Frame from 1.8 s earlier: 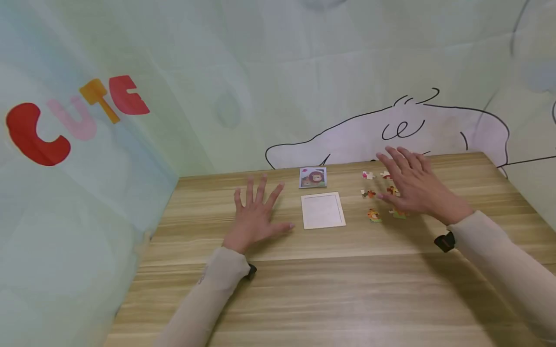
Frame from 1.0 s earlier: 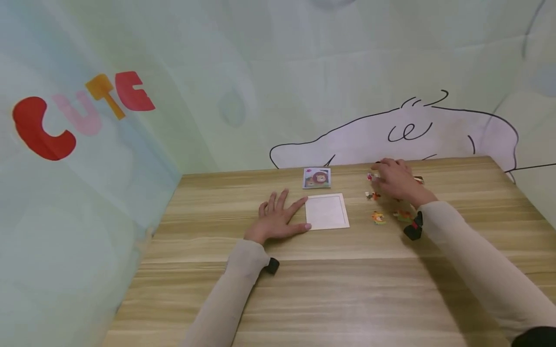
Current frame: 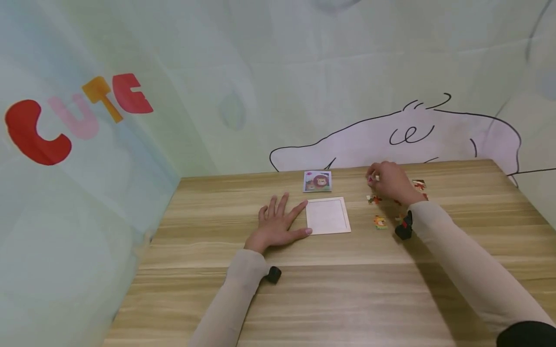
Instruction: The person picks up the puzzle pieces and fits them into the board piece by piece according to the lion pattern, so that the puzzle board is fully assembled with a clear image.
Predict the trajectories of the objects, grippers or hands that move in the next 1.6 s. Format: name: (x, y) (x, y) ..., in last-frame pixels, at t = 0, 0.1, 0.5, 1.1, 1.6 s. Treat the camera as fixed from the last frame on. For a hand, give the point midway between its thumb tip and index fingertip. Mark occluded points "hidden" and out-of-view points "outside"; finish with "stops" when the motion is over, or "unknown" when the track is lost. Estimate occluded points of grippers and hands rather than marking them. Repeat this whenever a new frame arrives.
white puzzle piece with pink spot: (373, 180) (373, 180) (370, 184) (355, 193) (342, 196)
right hand: (357, 180) (357, 179) (357, 178) (345, 188) (335, 190)

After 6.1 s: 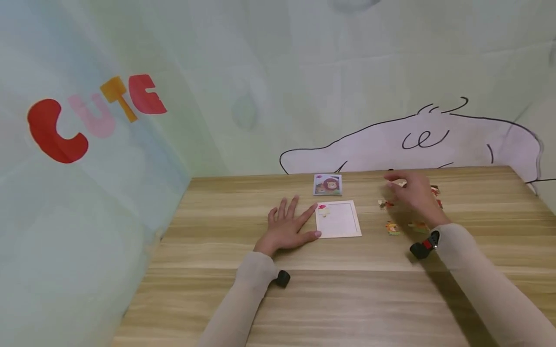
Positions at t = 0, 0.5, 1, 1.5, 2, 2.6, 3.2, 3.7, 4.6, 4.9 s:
white puzzle piece with red-brown mane: hidden (406, 184) (406, 185) (394, 182) (378, 187) (368, 193) (351, 201) (340, 204) (335, 208) (335, 208)
right hand: (373, 181) (393, 185) (395, 186) (382, 181) (368, 186) (360, 191) (343, 196) (332, 199) (325, 203) (326, 203)

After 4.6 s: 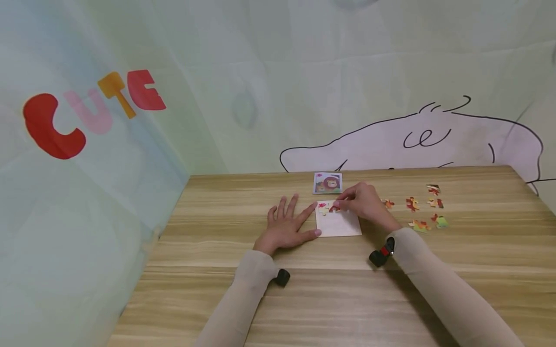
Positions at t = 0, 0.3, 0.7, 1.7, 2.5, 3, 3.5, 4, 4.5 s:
right hand: (325, 202) (326, 202) (327, 203) (326, 204) (325, 203) (327, 202) (328, 203) (340, 188) (363, 184)

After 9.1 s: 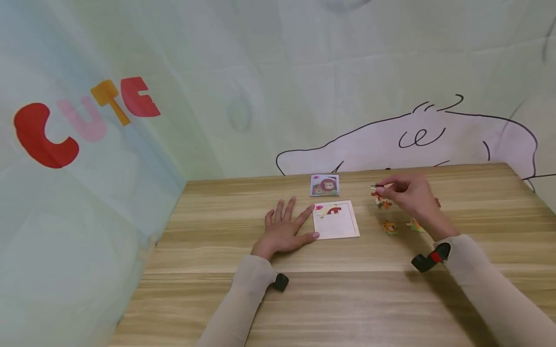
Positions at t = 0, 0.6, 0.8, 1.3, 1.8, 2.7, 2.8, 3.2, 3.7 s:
red-brown puzzle piece with dark corner: (378, 193) (361, 198) (355, 201) (351, 206) (346, 208) stops
right hand: (365, 188) (348, 194) (344, 197) (339, 201) (335, 203) (329, 204) (330, 204) stops

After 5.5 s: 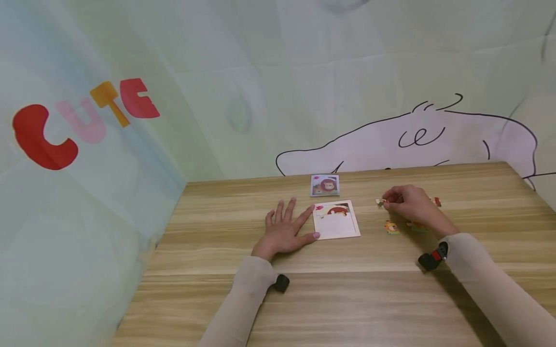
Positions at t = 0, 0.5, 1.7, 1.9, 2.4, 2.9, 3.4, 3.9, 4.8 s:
orange, green and white puzzle piece: (383, 202) (383, 201) (359, 202) (352, 205) (342, 207) (330, 213) (324, 218) stops
right hand: (371, 202) (372, 201) (350, 201) (345, 202) (334, 206) (322, 209) (316, 213) stops

